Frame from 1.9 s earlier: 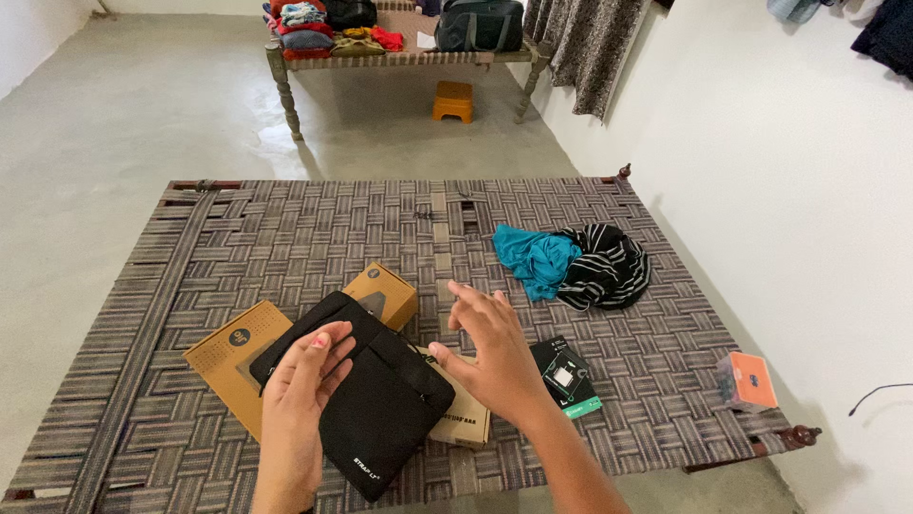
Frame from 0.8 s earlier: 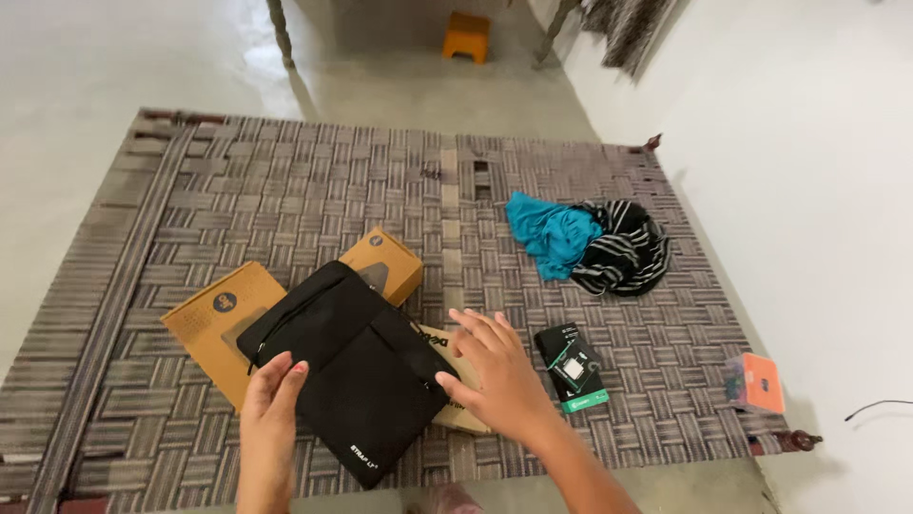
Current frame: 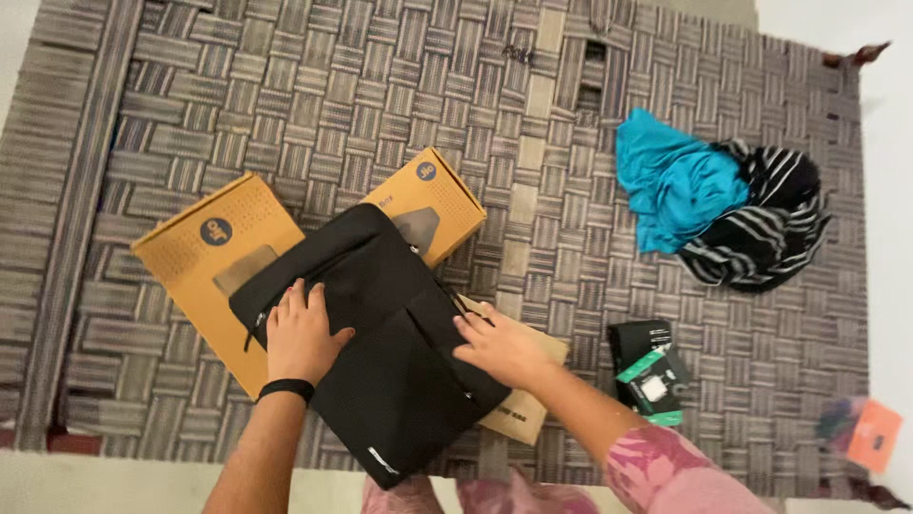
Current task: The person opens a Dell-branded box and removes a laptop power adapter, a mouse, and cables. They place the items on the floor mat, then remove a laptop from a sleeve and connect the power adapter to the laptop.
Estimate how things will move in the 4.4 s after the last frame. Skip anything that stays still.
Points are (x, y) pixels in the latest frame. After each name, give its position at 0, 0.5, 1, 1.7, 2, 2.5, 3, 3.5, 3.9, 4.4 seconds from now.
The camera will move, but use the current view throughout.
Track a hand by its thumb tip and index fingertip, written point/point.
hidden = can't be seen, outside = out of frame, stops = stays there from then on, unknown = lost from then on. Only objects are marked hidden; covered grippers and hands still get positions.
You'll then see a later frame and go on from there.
black laptop sleeve: (371, 340) (381, 377) (392, 362) (562, 216) (576, 189) (580, 177) (570, 264) stops
Dell cardboard box: (516, 385) (516, 385) (516, 385) (516, 385) (516, 385) (516, 385) (516, 385) (516, 385) (516, 385) (510, 366)
left hand: (348, 334)/(313, 283) (353, 357)/(301, 281) (349, 322)/(284, 311) (577, 144)/(519, 103) (574, 121)/(542, 81) (562, 132)/(537, 100) (573, 277)/(557, 241) (533, 328)/(527, 304) (515, 324)/(517, 296) (531, 301)/(524, 297)
right hand: (482, 360)/(459, 349) (457, 367)/(486, 316) (466, 371)/(491, 345) (636, 249)/(644, 273) (634, 219)/(638, 247) (629, 212)/(644, 223) (573, 297)/(583, 286) (543, 340)/(550, 332) (532, 336)/(538, 333) (540, 332)/(540, 319)

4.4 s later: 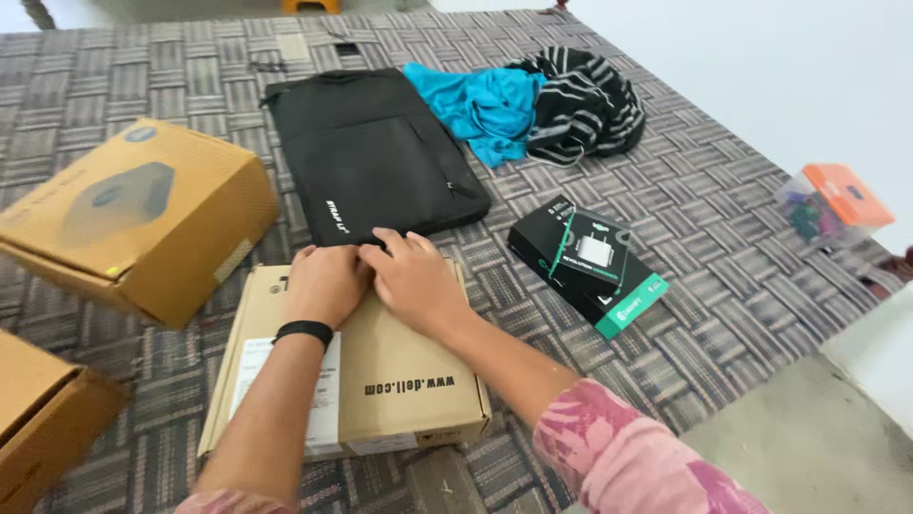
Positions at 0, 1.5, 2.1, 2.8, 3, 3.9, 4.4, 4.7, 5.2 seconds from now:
Dell cardboard box: (354, 357) (335, 310) (339, 309) (342, 313) (335, 305) (349, 325) (355, 333) (348, 337) (341, 334)
left hand: (366, 259)/(360, 264) (257, 405)/(208, 354) (323, 409)/(352, 307) (339, 406)/(361, 347) (308, 393)/(337, 332) (252, 243)/(252, 259) (273, 263)/(269, 298) (299, 256)/(285, 287) (288, 251)/(298, 280)
right hand: (375, 276)/(362, 251) (394, 372)/(398, 300) (414, 377)/(381, 341) (407, 389)/(393, 362) (393, 379)/(383, 357) (417, 252)/(441, 249) (404, 228)/(430, 239) (404, 234)/(438, 247) (401, 220)/(427, 236)

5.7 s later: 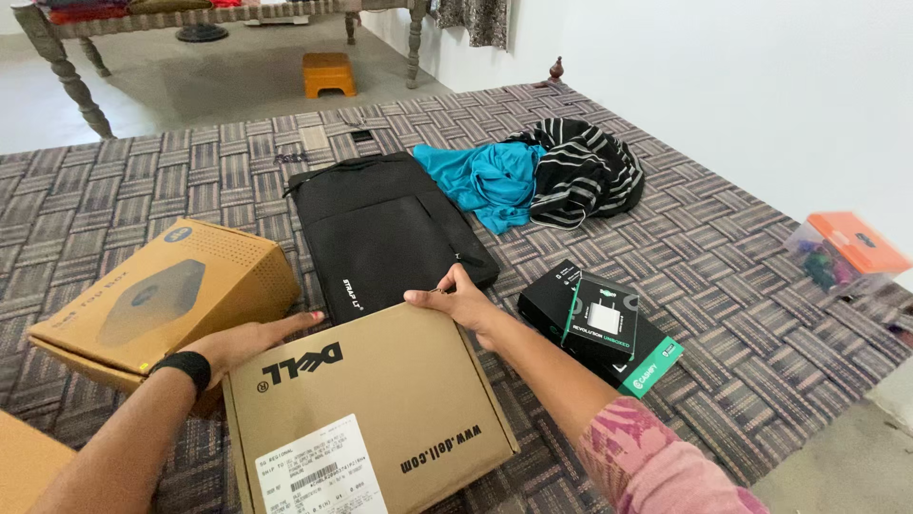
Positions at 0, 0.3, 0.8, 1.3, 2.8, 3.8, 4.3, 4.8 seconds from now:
Dell cardboard box: (364, 411) (368, 400) (361, 403) (358, 410) (320, 389) (393, 307) (422, 294) (401, 277)
left hand: (307, 324)/(299, 355) (313, 306)/(276, 334) (173, 277)/(211, 285) (221, 393)/(248, 388) (461, 438)/(357, 343) (461, 387)/(455, 322) (373, 315)/(332, 277) (357, 336)/(300, 288)
right hand: (411, 296)/(439, 292) (399, 288)/(435, 280) (417, 285)/(446, 285) (438, 380)/(463, 362) (447, 152)/(469, 165) (518, 255)/(505, 210) (456, 309)/(461, 283) (415, 308)/(407, 296)

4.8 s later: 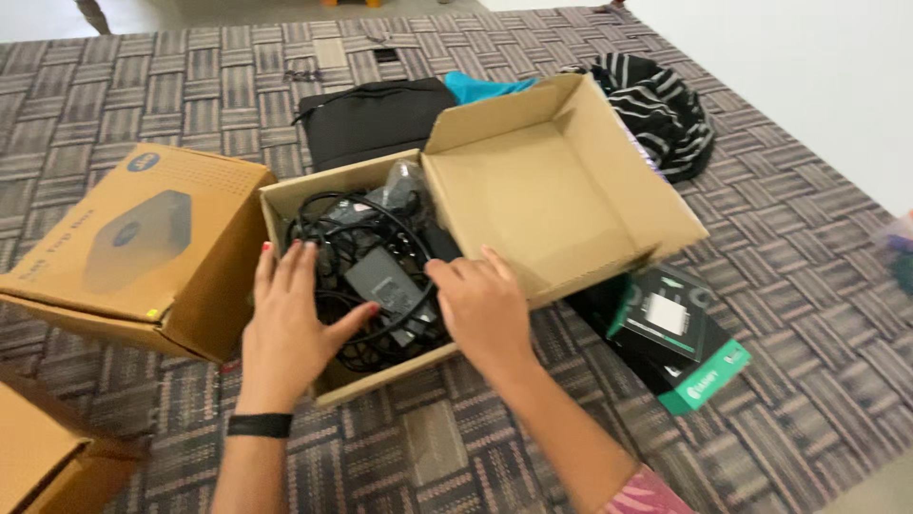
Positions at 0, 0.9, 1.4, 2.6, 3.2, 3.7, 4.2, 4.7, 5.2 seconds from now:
Dell cardboard box: (428, 250) (441, 266) stops
thick black power cord: (371, 228) (368, 278) (335, 230) (298, 282) (164, 272) (131, 281) (107, 304) (206, 382) (128, 372)
black power adapter with thin cable: (388, 288) (388, 288) (388, 288) hidden (374, 304) (377, 299) (374, 293) (407, 295) (412, 298)
left hand: (371, 308)/(307, 245) (335, 284)/(330, 264) (276, 273)/(255, 240) (365, 336)/(370, 304) (212, 276)/(244, 274) (66, 299)/(159, 333) outside/(69, 361) outside outside
right hand: (440, 283)/(432, 268) (413, 304)/(416, 274) (418, 242)/(430, 234) (318, 314)/(367, 314) (378, 276)/(354, 234) (380, 268)/(372, 231) (339, 308)/(353, 243) (319, 320)/(344, 320) (327, 344)/(362, 329)

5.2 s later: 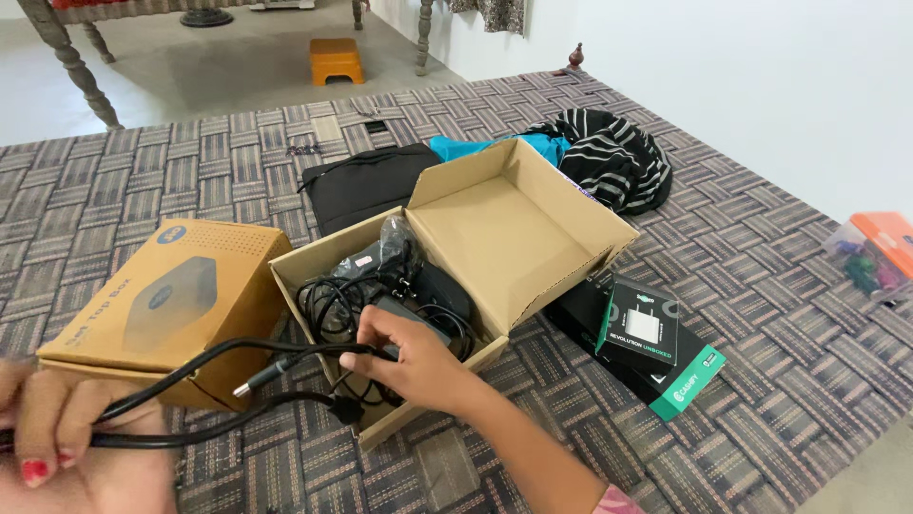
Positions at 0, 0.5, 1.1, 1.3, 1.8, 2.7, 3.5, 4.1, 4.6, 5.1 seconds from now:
thick black power cord: (171, 407) (167, 403) (171, 401) (179, 401) (170, 370) (327, 340) (205, 342) (276, 298) (305, 279) (216, 345)
black power adapter with thin cable: (409, 323) (401, 340) (404, 326) (413, 338) (400, 338) (394, 361) (398, 344) (397, 357) (429, 355) (414, 331)
left hand: outside/(7, 459) outside outside outside (3, 400)/(19, 415) (343, 313)/(345, 304) (240, 299)/(273, 280) (330, 299)/(348, 279) (389, 332)/(396, 311) (171, 319)/(181, 299)
right hand: (341, 363)/(369, 351) (427, 290)/(451, 274) (351, 379)/(357, 359) (337, 392)/(342, 366) (349, 353)/(377, 340) (376, 310)/(406, 299) (397, 351)/(399, 334) (385, 314)/(402, 313) (340, 256)/(394, 250) (356, 340)/(389, 311)

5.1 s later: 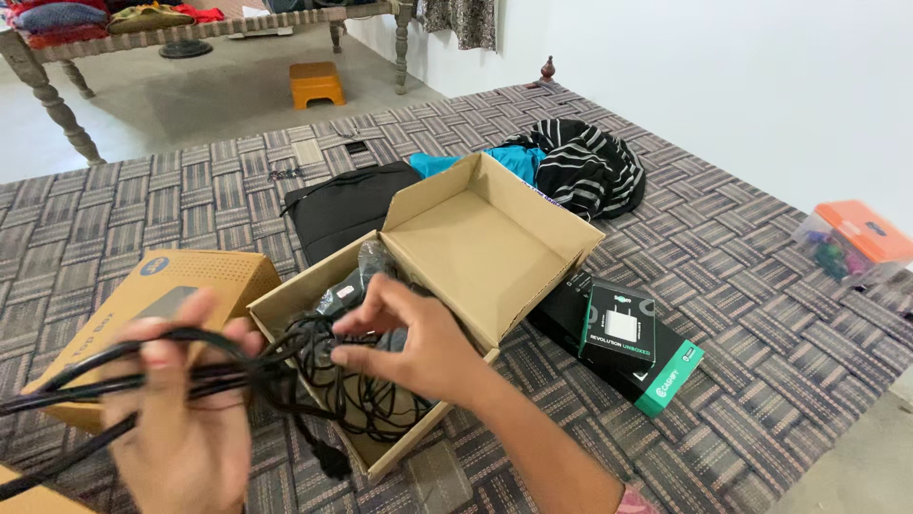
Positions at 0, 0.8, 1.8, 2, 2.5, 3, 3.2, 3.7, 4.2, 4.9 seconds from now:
thick black power cord: (200, 371) (178, 428) (477, 344) (595, 306) (688, 218) (662, 206) (680, 219) (731, 211) (710, 243) (710, 243)
black power adapter with thin cable: (399, 347) (422, 350) stops
left hand: (155, 348)/(164, 327) outside/(12, 394) (411, 326)/(432, 321) (557, 293)/(582, 300) (679, 201)/(684, 214) (653, 173)/(641, 199) (626, 194)/(618, 206) (625, 201)/(626, 207) (517, 370)/(508, 329) (566, 351)/(547, 321)
right hand: (341, 359)/(373, 328) (343, 401)/(324, 372) (588, 148)/(634, 145) (671, 149)/(700, 153) (745, 176)/(710, 192) (729, 80)/(723, 102) (666, 138)/(675, 149) (642, 237)/(648, 239) (617, 301)/(623, 314) (626, 398)/(651, 333)

